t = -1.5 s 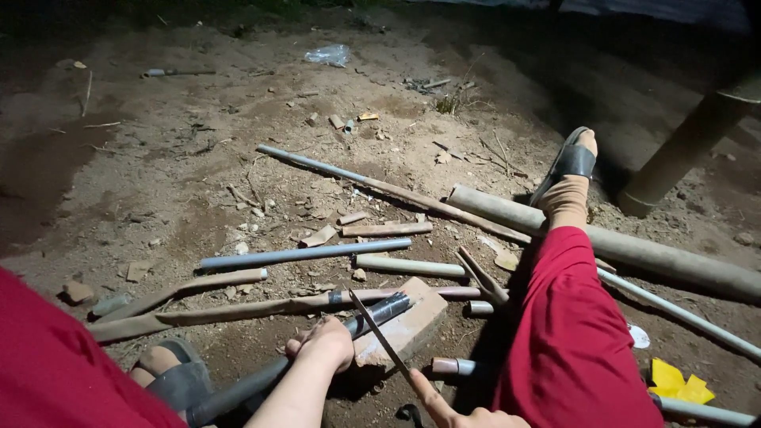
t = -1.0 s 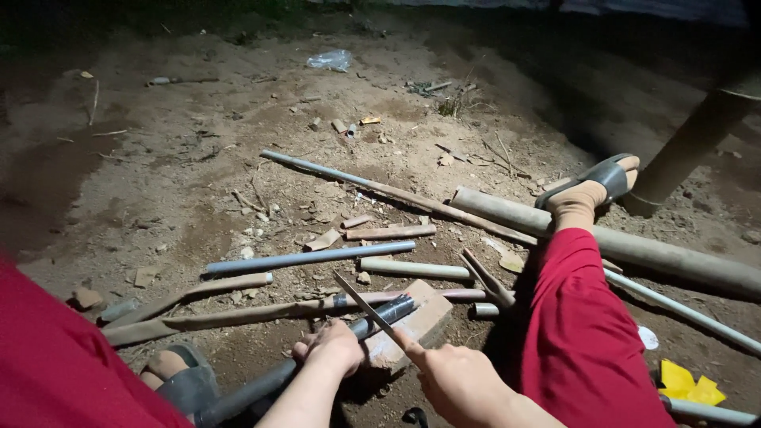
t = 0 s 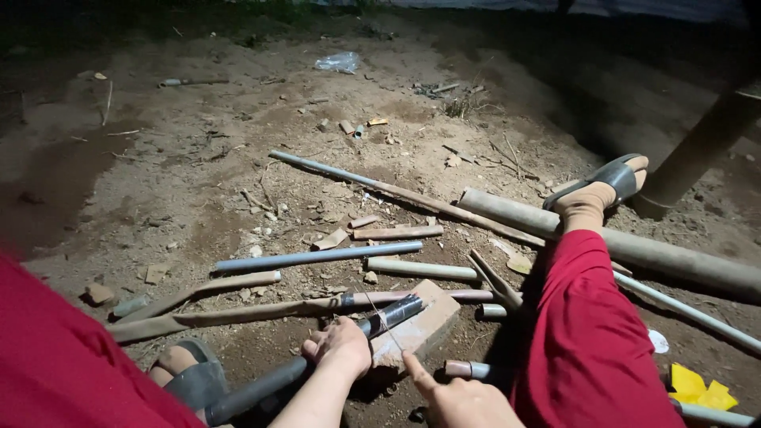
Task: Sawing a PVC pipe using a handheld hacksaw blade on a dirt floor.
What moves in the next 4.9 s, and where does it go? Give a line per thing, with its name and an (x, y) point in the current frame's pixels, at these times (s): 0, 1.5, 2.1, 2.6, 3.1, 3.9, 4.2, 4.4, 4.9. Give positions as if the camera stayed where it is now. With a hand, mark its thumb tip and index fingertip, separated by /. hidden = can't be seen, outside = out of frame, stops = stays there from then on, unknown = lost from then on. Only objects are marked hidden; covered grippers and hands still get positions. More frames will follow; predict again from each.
hacksaw blade: (384, 323) (375, 314) (380, 321) (378, 315) (376, 316) (360, 295) (393, 335) (395, 335) (371, 308)
right hand: (437, 399)/(409, 351) (440, 390)/(404, 335) (457, 411)/(415, 348) (442, 390)/(407, 346) (437, 399)/(403, 345) (413, 364)/(383, 326) outside/(427, 370) outside/(429, 372) (430, 384)/(398, 335)

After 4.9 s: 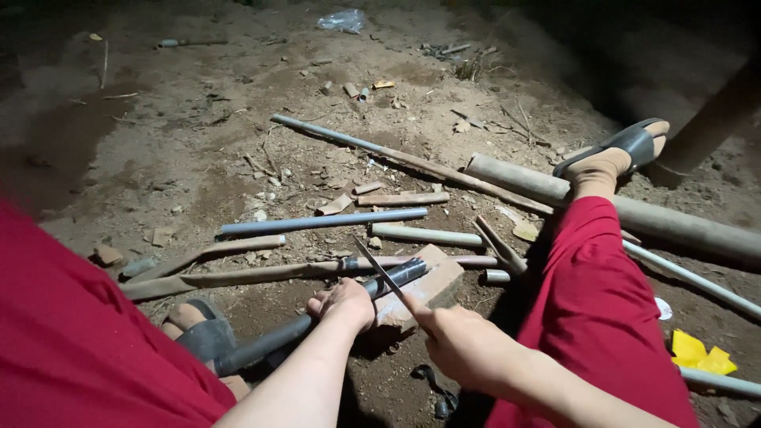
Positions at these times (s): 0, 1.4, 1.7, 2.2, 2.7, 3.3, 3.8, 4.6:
hacksaw blade: (382, 271) (374, 264) (402, 295) (372, 255) (388, 276) (395, 284) (397, 286) (408, 297)
left hand: (355, 308)/(346, 300) (354, 302)/(346, 299) (356, 299)/(346, 297) (357, 303)/(349, 297) (358, 297)/(349, 294) stops
right hand: (437, 342)/(407, 297) (423, 330)/(413, 324) (476, 392)/(432, 331) (423, 318)/(391, 286) (448, 356)/(417, 312) (459, 377)/(418, 317) (463, 368)/(423, 315) (482, 391)/(439, 330)

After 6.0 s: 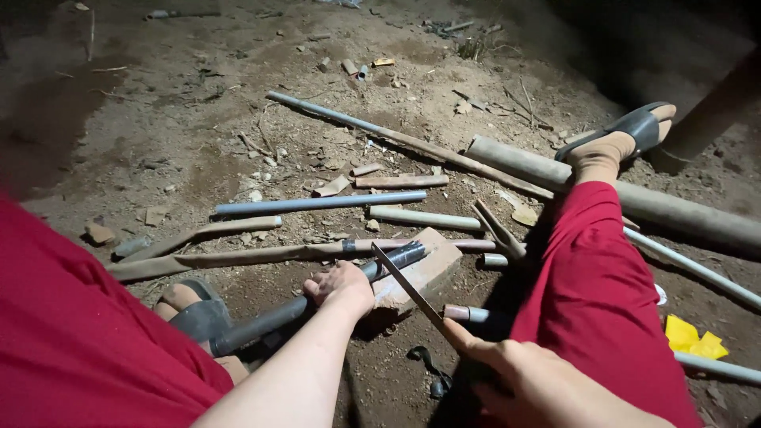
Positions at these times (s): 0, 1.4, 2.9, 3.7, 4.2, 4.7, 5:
hacksaw blade: (409, 289) (408, 231) (393, 268) (383, 251) (403, 282) (399, 286) (385, 265)
right hand: (486, 392)/(440, 321) (435, 331)/(447, 325) (438, 336)/(442, 322) (425, 323)/(429, 323) (461, 365)/(472, 342) (458, 364)/(470, 349) (428, 333)/(439, 342)

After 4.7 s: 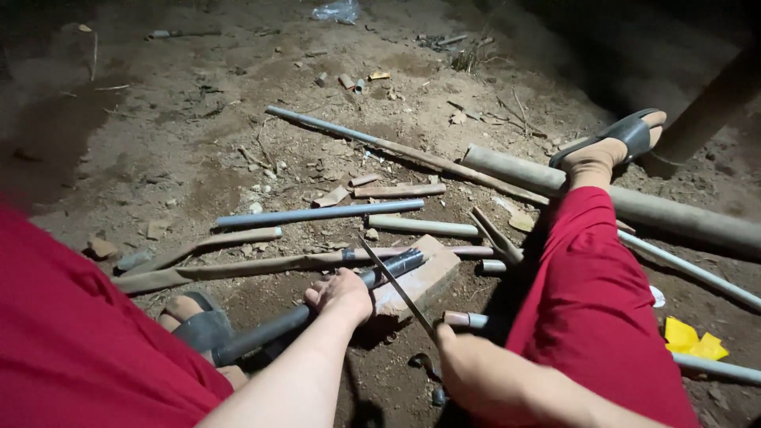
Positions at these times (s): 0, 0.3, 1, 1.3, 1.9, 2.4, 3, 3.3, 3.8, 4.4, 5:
hacksaw blade: (398, 288) (385, 267) (396, 238) (396, 286) (395, 271) (402, 279) (395, 276) (376, 254) (396, 269) (388, 262) (390, 264)
right hand: (458, 363)/(469, 348) (428, 334)/(439, 342) (436, 341)/(443, 309) (436, 359)/(450, 352) (437, 354)/(451, 345) (443, 362)/(440, 301) (452, 358)/(431, 302) (433, 314)/(405, 275) (450, 343)/(420, 299) (438, 329)/(404, 290) (446, 334)/(410, 289)

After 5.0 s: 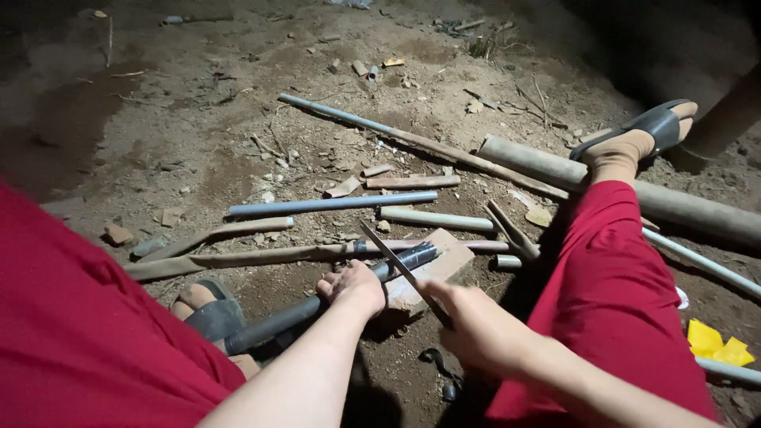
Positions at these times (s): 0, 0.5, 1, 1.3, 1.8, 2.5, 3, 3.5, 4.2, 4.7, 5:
hacksaw blade: (396, 262) (399, 277) (395, 270) (396, 267) (396, 276) (387, 258) (406, 253) (404, 279) (403, 284) (404, 289) (388, 260)
dark gray PVC pipe with taped end: (310, 307) (307, 308) (308, 311) (306, 309) (304, 311) (304, 323) (311, 325) (309, 317) stops
left hand: (366, 286)/(355, 280) (363, 284)/(352, 280) (363, 288)/(352, 285) (362, 284)/(353, 282) (359, 281)/(350, 284) (363, 311)/(354, 292) (373, 299)/(360, 311) (361, 309)/(353, 295) (357, 304)/(347, 297) stops
right hand: (453, 335)/(416, 287) (465, 356)/(422, 310) (447, 342)/(413, 300) (451, 340)/(413, 293) (460, 359)/(419, 312) (439, 329)/(408, 284) (456, 327)/(435, 280) (449, 357)/(453, 348) (443, 356)/(446, 351) (442, 367)/(446, 348) (426, 328)/(435, 326)

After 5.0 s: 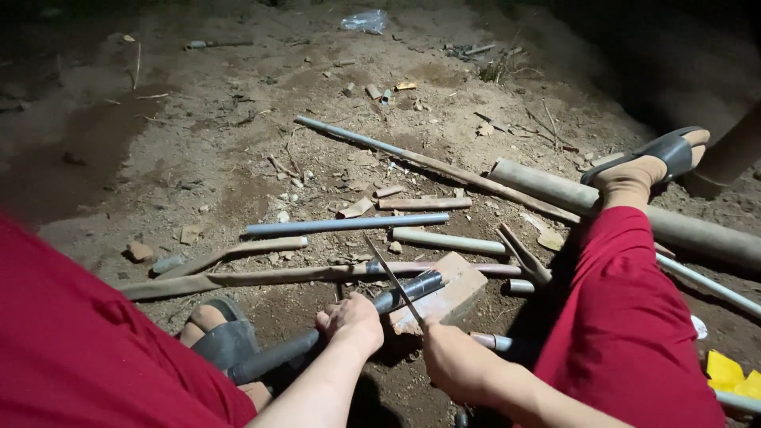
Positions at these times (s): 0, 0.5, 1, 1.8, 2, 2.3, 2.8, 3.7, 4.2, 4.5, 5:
hacksaw blade: (395, 279) (396, 278) (403, 294) (403, 292) (398, 279) (403, 292) (415, 289) (399, 280) (409, 303) (410, 306) (404, 295)
left hand: (362, 325)/(354, 319) (362, 325)/(356, 315) (346, 331)/(354, 330) (356, 334)/(347, 314) (361, 327)/(354, 311) (361, 326)/(352, 310) (361, 320)/(351, 311) (361, 307)/(353, 309) (359, 310)/(348, 308) (359, 328)/(352, 314) (370, 312)/(349, 304)
right hand: (434, 351)/(443, 349) (435, 359)/(444, 345) (456, 387)/(470, 374) (443, 368)/(449, 363) (434, 361)/(441, 345) (455, 375)/(461, 364) (445, 375)/(452, 367) (442, 371)/(453, 355) (455, 383)/(468, 369) (455, 386)/(464, 363) (465, 396)/(445, 320)

